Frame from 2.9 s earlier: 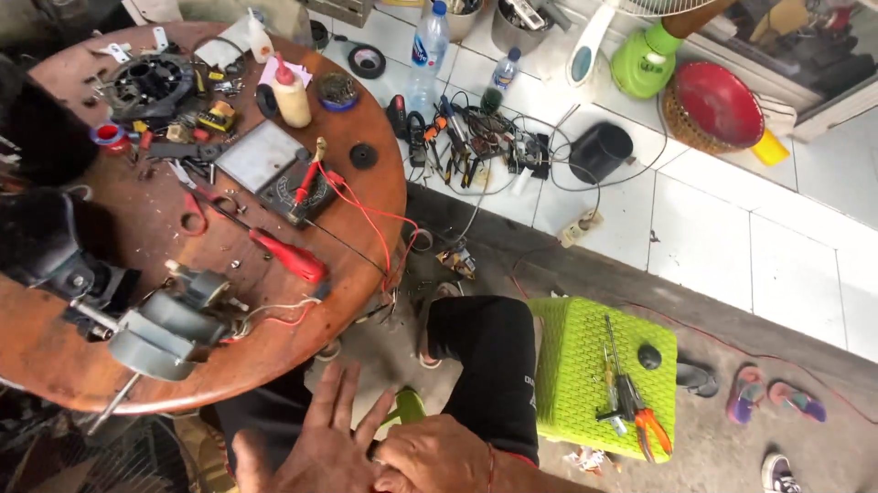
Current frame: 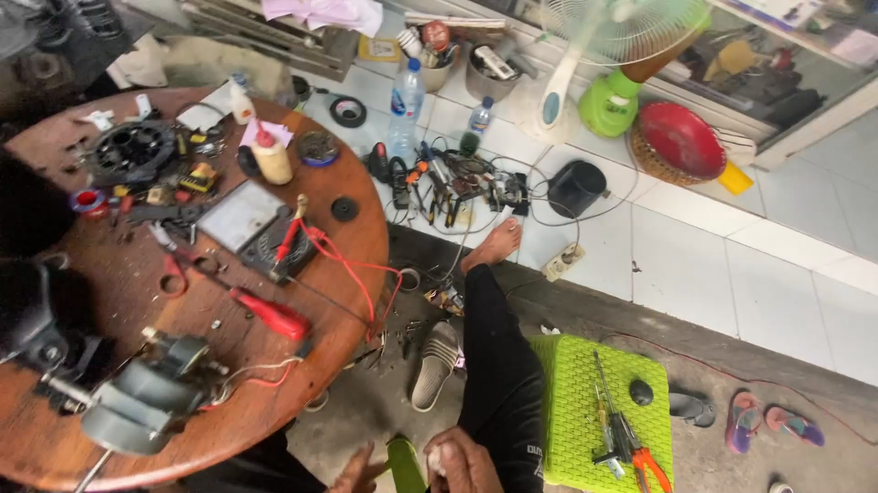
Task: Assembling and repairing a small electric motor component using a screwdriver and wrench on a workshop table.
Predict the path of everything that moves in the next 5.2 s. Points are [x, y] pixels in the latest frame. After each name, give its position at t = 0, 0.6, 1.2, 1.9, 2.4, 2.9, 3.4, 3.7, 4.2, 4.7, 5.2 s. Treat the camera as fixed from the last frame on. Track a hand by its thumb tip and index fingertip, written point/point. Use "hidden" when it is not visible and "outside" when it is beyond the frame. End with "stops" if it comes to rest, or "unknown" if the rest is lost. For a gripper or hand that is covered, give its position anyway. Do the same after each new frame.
left hand: [358, 468]/[364, 430] [375, 480]/[349, 410] [390, 491]/[398, 462] [360, 481]/[365, 437] [169, 464]/[73, 429] [193, 426]/[89, 386] [188, 422]/[111, 382] [185, 426]/[169, 419] outside [97, 491]/[96, 481] [100, 483]/[106, 486]
right hand: [441, 442]/[423, 442] [443, 241]/[438, 246] [479, 236]/[486, 231] [515, 225]/[522, 217] [420, 297]/[416, 285] [376, 474]/[366, 456] [383, 479]/[372, 461] [381, 488]/[372, 466] stops

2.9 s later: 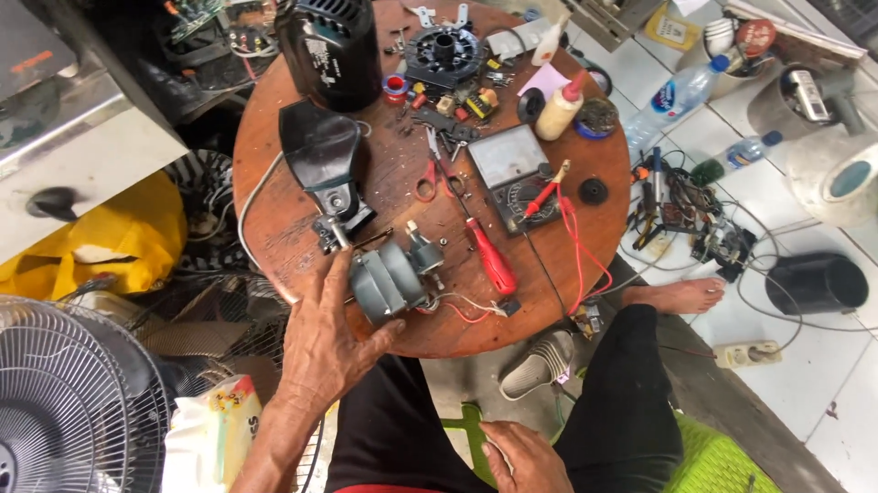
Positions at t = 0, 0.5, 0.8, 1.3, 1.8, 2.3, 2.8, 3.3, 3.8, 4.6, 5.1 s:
grey electric fan motor with shaft: [387, 279] [387, 279] [387, 279] [387, 279] [385, 282] [384, 279] [389, 281] [408, 235] [428, 216] stops
left hand: [398, 323]/[348, 248] [399, 319]/[369, 256] [397, 322]/[391, 309] [312, 339]/[293, 323] [312, 328]/[310, 318] [315, 322]/[314, 326] [343, 341]/[332, 333] [429, 281]/[407, 220] [464, 262]/[419, 181] [463, 261]/[413, 185] [467, 263]/[422, 183]
right hand: [487, 447]/[482, 425] [486, 454]/[481, 430] [483, 460]/[479, 435] [484, 457]/[478, 433] [485, 461]/[479, 436] [483, 462]/[480, 436] [408, 347]/[413, 307] [424, 241]/[424, 232] [430, 195]/[438, 199] [425, 195]/[436, 197] [434, 195]/[443, 197]

